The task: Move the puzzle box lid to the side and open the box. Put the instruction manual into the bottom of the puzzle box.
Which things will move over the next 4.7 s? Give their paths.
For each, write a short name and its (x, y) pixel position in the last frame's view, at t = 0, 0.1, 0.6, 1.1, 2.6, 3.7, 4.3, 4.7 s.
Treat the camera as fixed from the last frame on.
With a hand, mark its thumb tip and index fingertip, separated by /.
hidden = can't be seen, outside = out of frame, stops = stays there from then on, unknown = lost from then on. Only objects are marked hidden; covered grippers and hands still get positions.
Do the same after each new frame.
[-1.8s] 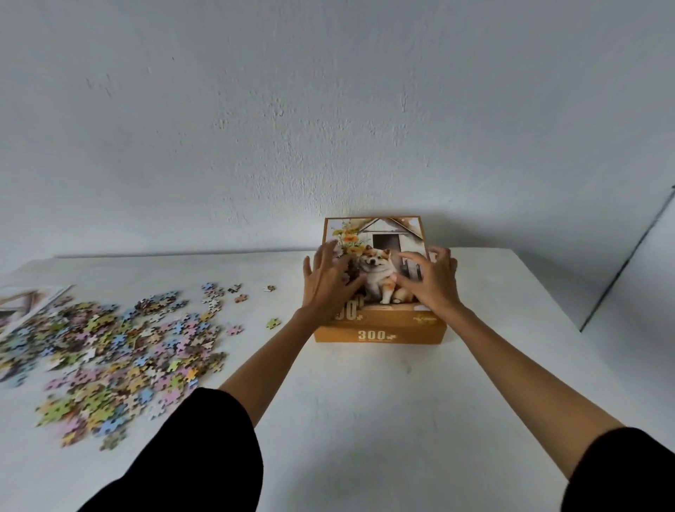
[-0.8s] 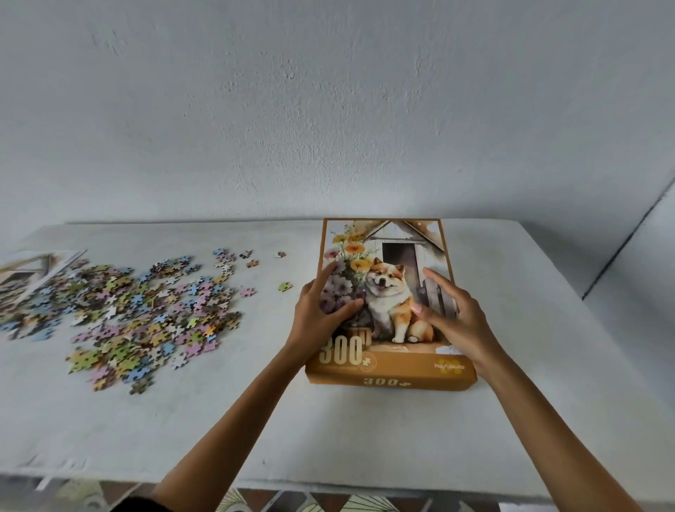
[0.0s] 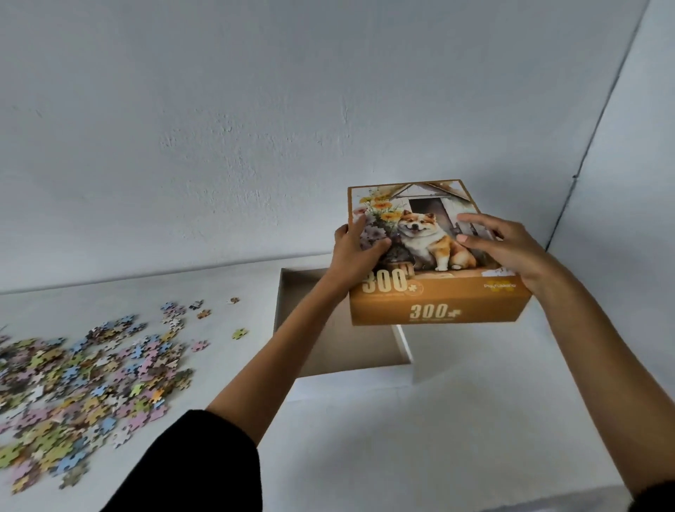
orange puzzle box lid with dog picture: (428, 245) (447, 241) (453, 273) (437, 279) (433, 270) stops
white puzzle box bottom: (340, 333) (340, 333) (340, 333) (340, 333) (327, 289) (334, 293) stops
left hand: (389, 238)/(368, 212) (411, 235)/(389, 211) (439, 268)/(403, 254) (362, 283)/(346, 264) (293, 289)/(281, 264) (274, 274)/(265, 255) (42, 296)/(39, 278) outside
right hand: (456, 234)/(454, 211) (474, 229)/(472, 209) (476, 264)/(471, 249) (452, 260)/(453, 242) (392, 260)/(391, 241) (365, 249)/(371, 236) (93, 293)/(102, 272) outside

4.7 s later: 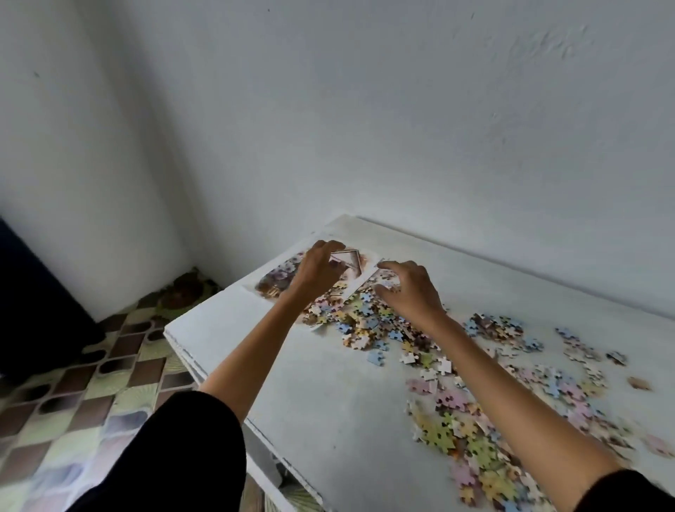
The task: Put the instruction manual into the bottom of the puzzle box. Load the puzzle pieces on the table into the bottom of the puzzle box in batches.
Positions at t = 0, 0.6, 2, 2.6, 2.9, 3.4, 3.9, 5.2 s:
instruction sheet with dog picture: (316, 283) (329, 284) (559, 230) outside outside outside outside outside
left hand: (341, 264)/(342, 248) (315, 262)/(310, 255) (492, 224)/(510, 183) outside outside outside outside (532, 333)/(537, 317)
right hand: (376, 286)/(381, 262) (358, 282)/(367, 269) (634, 254)/(641, 207) outside outside outside outside (604, 376)/(605, 346)

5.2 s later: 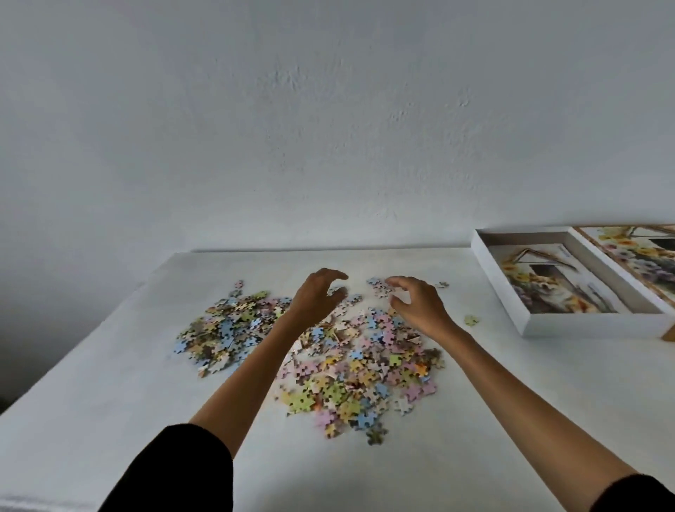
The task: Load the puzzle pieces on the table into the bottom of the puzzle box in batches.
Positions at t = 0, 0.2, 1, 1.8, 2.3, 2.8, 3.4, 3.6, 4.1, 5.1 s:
pile of colorful puzzle pieces: (327, 354) (327, 354) (327, 357) (325, 360) (328, 358) (331, 360) (331, 360) (328, 364) (316, 366) (305, 352)
left hand: (344, 290)/(345, 277) (328, 314)/(327, 298) (327, 316)/(324, 296) (326, 315)/(325, 295) (253, 285)/(262, 285) (236, 318)/(233, 298) (261, 283)/(261, 275) (282, 295)/(291, 287) (294, 298)/(305, 293) (258, 352)/(271, 310)
right hand: (388, 297)/(385, 278) (365, 333)/(361, 313) (417, 319)/(424, 301) (393, 289)/(393, 275) (363, 299)/(356, 284) (359, 302)/(355, 289) (339, 287)/(340, 275) (320, 299)/(327, 290) (311, 303)/(320, 291) (306, 398)/(335, 330)

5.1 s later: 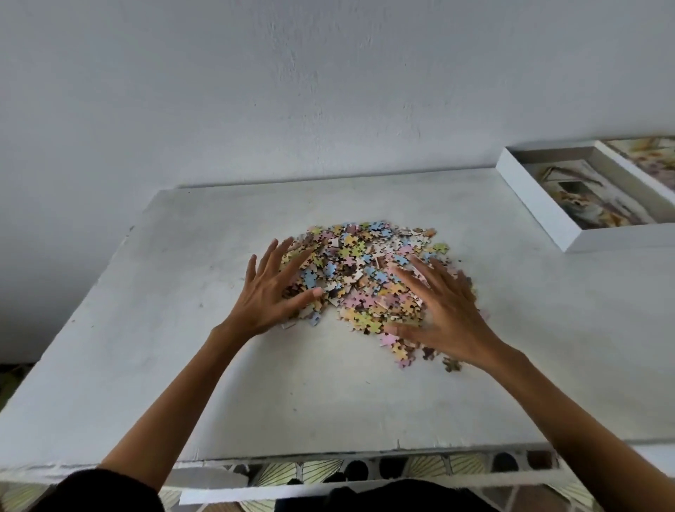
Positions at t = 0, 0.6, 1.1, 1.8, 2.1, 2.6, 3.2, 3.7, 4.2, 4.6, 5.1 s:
pile of colorful puzzle pieces: (369, 285) (373, 271) (364, 276) (367, 285) (374, 271) (374, 271) (374, 271) (374, 271) (374, 271) (371, 279) (366, 282)
handful of puzzle pieces: hidden hidden hidden (339, 261) (405, 222) (591, 136) (593, 187) (596, 207) hidden hidden hidden
handful of puzzle pieces: hidden hidden hidden (403, 235) (475, 164) (645, 87) (617, 140) (621, 172) hidden hidden hidden
left hand: (318, 289)/(311, 244) (331, 274)/(323, 240) (350, 298)/(346, 241) (362, 269)/(360, 259) (431, 226)/(426, 218) (611, 143)/(605, 133) (622, 195)/(608, 190) (612, 188)/(608, 185) (485, 198)/(486, 193) (347, 259)/(327, 240) (360, 334)/(346, 250)
right hand: (391, 330)/(394, 260) (385, 335)/(405, 259) (384, 294)/(378, 237) (386, 244)/(386, 226) (447, 174)/(444, 167) (592, 103)/(585, 101) (575, 155)/(567, 149) (579, 159)/(568, 150) (497, 169)/(487, 157) (409, 254)/(408, 240) (397, 349)/(392, 259)

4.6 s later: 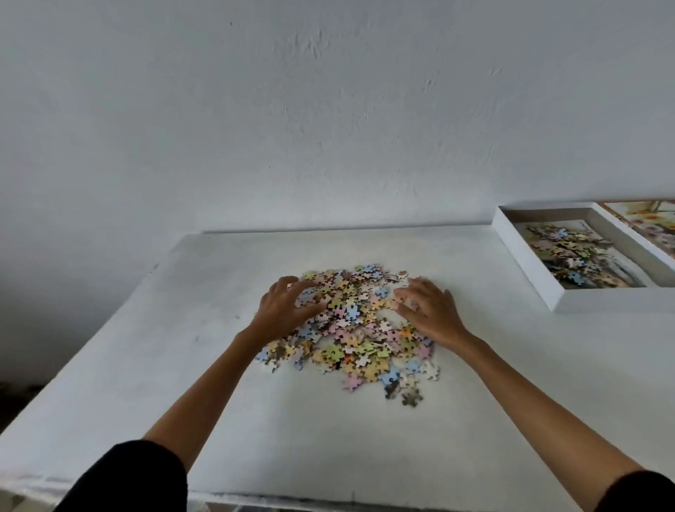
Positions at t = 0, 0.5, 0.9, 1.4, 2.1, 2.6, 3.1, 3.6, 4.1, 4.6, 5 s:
pile of colorful puzzle pieces: (353, 325) (342, 327) (341, 322) (341, 317) stops
handful of puzzle pieces: hidden hidden (318, 332) (318, 316) (443, 231) (589, 219) (586, 245) (580, 268) hidden hidden hidden
handful of puzzle pieces: hidden hidden (368, 333) (377, 316) (508, 191) (599, 172) (573, 202) (593, 230) hidden hidden hidden
left hand: (328, 304)/(318, 286) (332, 378)/(330, 297) (334, 353)/(338, 302) (330, 318)/(331, 313) (460, 233)/(454, 230) (601, 225)/(597, 219) (602, 248)/(592, 243) (611, 253)/(590, 252) (605, 246)/(592, 250) (490, 247)/(488, 249) (368, 285)/(369, 278)
right hand: (391, 303)/(395, 290) (361, 395)/(370, 307) (356, 352)/(364, 310) (365, 320)/(368, 302) (484, 199)/(483, 194) (574, 182)/(571, 176) (552, 210)/(548, 203) (563, 209)/(563, 215) (570, 211)/(565, 211) (494, 217)/(490, 216) (401, 281)/(396, 278)

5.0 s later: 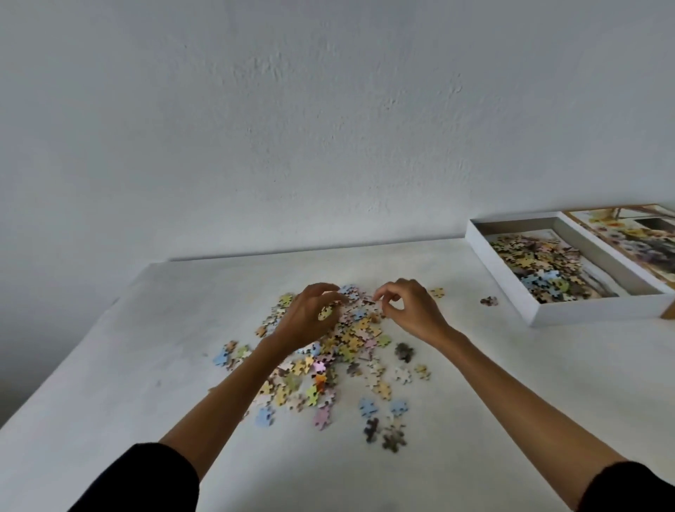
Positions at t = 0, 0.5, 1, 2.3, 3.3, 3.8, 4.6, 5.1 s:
pile of colorful puzzle pieces: (322, 354) (323, 350) (320, 353) (319, 343) (318, 345) (318, 343) (339, 335) (339, 335)
handful of puzzle pieces: hidden hidden hidden hidden hidden (294, 348) (402, 267) (540, 236)
handful of puzzle pieces: hidden hidden hidden hidden hidden (343, 333) (450, 220) (540, 196)
left hand: (344, 310)/(346, 301) (332, 321)/(339, 307) (333, 319)/(337, 309) (294, 309)/(282, 285) (318, 389)/(302, 310) (311, 357)/(310, 337) (418, 270)/(416, 261) (564, 240)/(557, 231)
right hand: (379, 303)/(373, 301) (448, 297)/(458, 281) (365, 313)/(375, 291) (347, 298)/(352, 277) (319, 370)/(328, 302) (330, 339)/(330, 318) (434, 226)/(432, 220) (527, 202)/(521, 198)

